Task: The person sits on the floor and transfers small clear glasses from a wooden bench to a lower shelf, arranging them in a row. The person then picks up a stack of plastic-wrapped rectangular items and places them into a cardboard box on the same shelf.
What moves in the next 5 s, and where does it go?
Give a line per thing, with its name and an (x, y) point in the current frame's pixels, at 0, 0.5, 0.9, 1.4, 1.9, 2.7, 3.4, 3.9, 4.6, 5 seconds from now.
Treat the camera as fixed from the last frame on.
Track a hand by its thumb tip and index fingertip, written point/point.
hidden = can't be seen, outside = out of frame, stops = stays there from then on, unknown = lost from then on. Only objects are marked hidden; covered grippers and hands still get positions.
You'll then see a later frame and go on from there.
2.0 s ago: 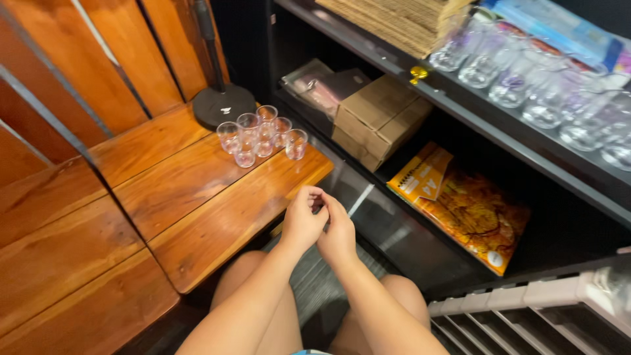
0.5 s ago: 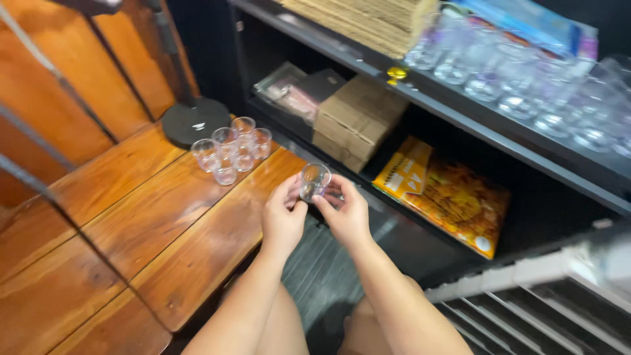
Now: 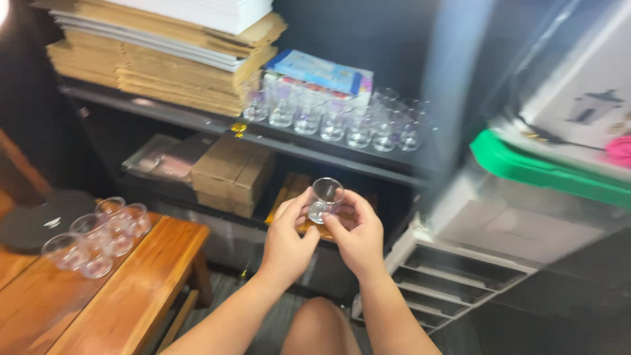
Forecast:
small clear glass: (323, 200) (421, 146) (425, 145) (422, 141) (419, 138) (412, 142) stops
left hand: (315, 229)/(311, 189) (409, 173)/(404, 141) (416, 168)/(410, 143) (411, 167)/(408, 142) (404, 166)/(406, 140) (387, 184)/(397, 159) (367, 201)/(368, 169) (245, 250)/(247, 236) (66, 292)/(59, 284) (76, 280)/(60, 272)
right hand: (322, 216)/(337, 191) (415, 159)/(439, 141) (419, 155)/(442, 141) (417, 154)/(437, 140) (414, 156)/(428, 149) (410, 176)/(409, 164) (394, 180)/(399, 166) (246, 226)/(239, 225) (99, 290)/(105, 272) (82, 289)/(95, 262)

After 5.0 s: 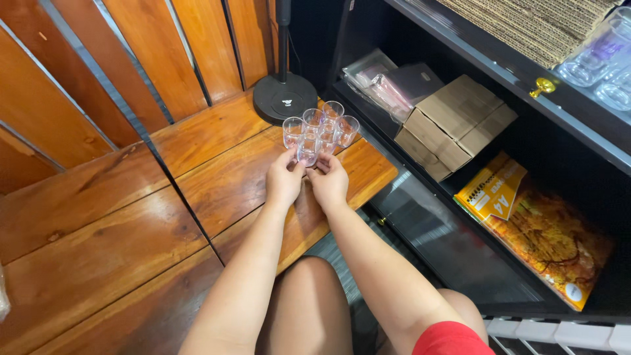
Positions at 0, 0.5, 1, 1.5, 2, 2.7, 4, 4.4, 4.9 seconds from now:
small clear glass: (308, 150) (315, 165) (458, 178) (497, 192) (495, 197) (492, 194) stops
small clear glass: (327, 138) (327, 138) (327, 138) (327, 138) (327, 138) (327, 138) (327, 138) (325, 139) (331, 155)
left hand: (305, 161)/(296, 148) (317, 175)/(304, 162) (459, 191)/(458, 170) (494, 205)/(500, 184) (504, 212)/(502, 189) (501, 212)/(497, 183) (320, 166)/(312, 146) (321, 158)/(312, 135) (332, 175)/(322, 152)
right hand: (305, 170)/(319, 153) (316, 179)/(331, 161) (454, 194)/(477, 182) (498, 206)/(521, 197) (498, 209)/(518, 203) (502, 211)/(523, 201) (332, 163)/(345, 149) (323, 151)/(339, 136) (328, 170)/(345, 152)

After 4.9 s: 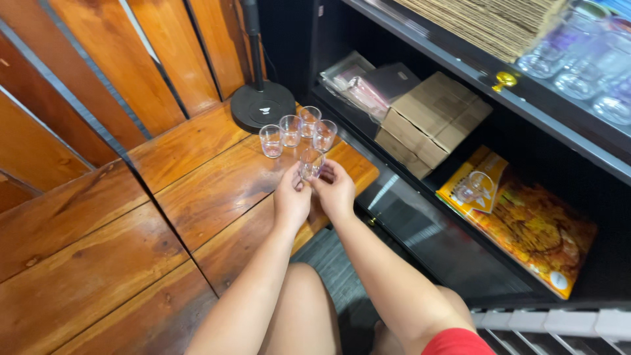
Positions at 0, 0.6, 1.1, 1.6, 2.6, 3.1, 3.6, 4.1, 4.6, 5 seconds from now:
small clear glass: (311, 163) (431, 202) (503, 216) (499, 209) stops
small clear glass: (271, 140) (271, 140) (271, 140) (271, 140) (271, 140) (271, 140) (271, 140) (271, 140) (275, 141) (286, 155)
left hand: (311, 183)/(300, 160) (430, 229)/(431, 199) (507, 236)/(505, 213) (507, 229)/(502, 208) (504, 243)/(493, 218) (452, 249)/(456, 227) (370, 234)/(371, 212) (259, 161)/(249, 144) (271, 149)/(263, 133) (286, 164)/(276, 147)
right hand: (307, 179)/(323, 159) (429, 218)/(451, 206) (500, 230)/(524, 223) (501, 224)/(521, 216) (512, 237)/(522, 232) (457, 238)/(461, 231) (367, 222)/(369, 214) (287, 164)/(297, 148) (271, 156)/(287, 142) (284, 168)/(298, 154)

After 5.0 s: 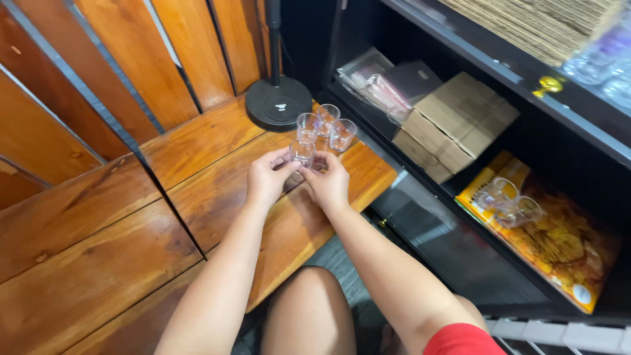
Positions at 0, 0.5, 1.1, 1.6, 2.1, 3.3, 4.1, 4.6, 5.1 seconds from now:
small clear glass: (301, 154) (426, 192) (551, 246) (541, 239) (539, 238) (535, 232) stops
small clear glass: (341, 135) (341, 135) (341, 135) (341, 135) (341, 135) (341, 135) (341, 135) (340, 134) (384, 179)
left hand: (300, 164)/(290, 146) (428, 206)/(419, 184) (568, 266)/(554, 246) (571, 267)/(548, 240) (578, 267)/(550, 239) (452, 265)/(447, 244) (334, 165)/(329, 154) (335, 154)/(328, 127) (381, 202)/(374, 171)
right hand: (299, 169)/(314, 155) (422, 212)/(444, 201) (555, 266)/(580, 266) (547, 257)/(566, 253) (545, 254)/(565, 250) (452, 253)/(455, 244) (350, 161)/(357, 151) (333, 147)/(346, 129) (378, 194)/(394, 174)

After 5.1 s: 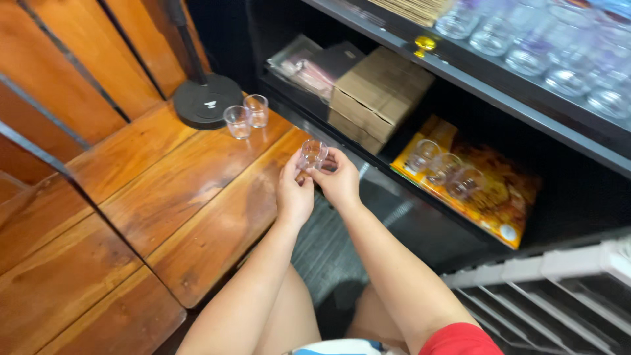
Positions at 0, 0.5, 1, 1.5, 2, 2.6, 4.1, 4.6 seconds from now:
small clear glass: (312, 156) (421, 209) (495, 211) (493, 201) stops
left hand: (311, 178)/(300, 150) (419, 235)/(415, 202) (490, 234)/(487, 209) (491, 221)/(484, 201) (492, 220)/(484, 200) (436, 233)/(440, 214) (223, 146)/(209, 127) (236, 142)/(223, 126)
right hand: (306, 171)/(320, 149) (416, 225)/(437, 208) (485, 223)/(510, 215) (478, 207)/(500, 203) (482, 209)/(503, 204) (439, 227)/(445, 218) (240, 151)/(249, 137) (229, 147)/(241, 131)

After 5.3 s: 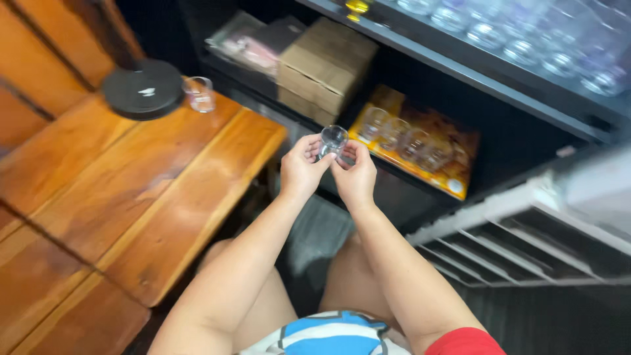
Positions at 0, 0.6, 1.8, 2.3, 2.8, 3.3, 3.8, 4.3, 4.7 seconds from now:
small clear glass: (373, 123) (373, 123) (373, 123) (373, 123) (373, 123) (385, 132) (384, 127) stops
small clear glass: (332, 142) (461, 173) (475, 172) (482, 168) stops
left hand: (335, 155)/(323, 136) (458, 186)/(446, 169) (457, 181)/(446, 167) (388, 157)/(381, 148) (365, 137)/(361, 116) (381, 145)/(381, 123) (372, 150)/(358, 126) (392, 157)/(393, 138) (394, 160)/(389, 142)
right hand: (329, 156)/(344, 145) (448, 185)/(465, 180) (444, 177)/(466, 173) (452, 187)/(470, 182) (370, 159)/(385, 143) (376, 158)/(393, 144) (385, 163)/(402, 153) stops

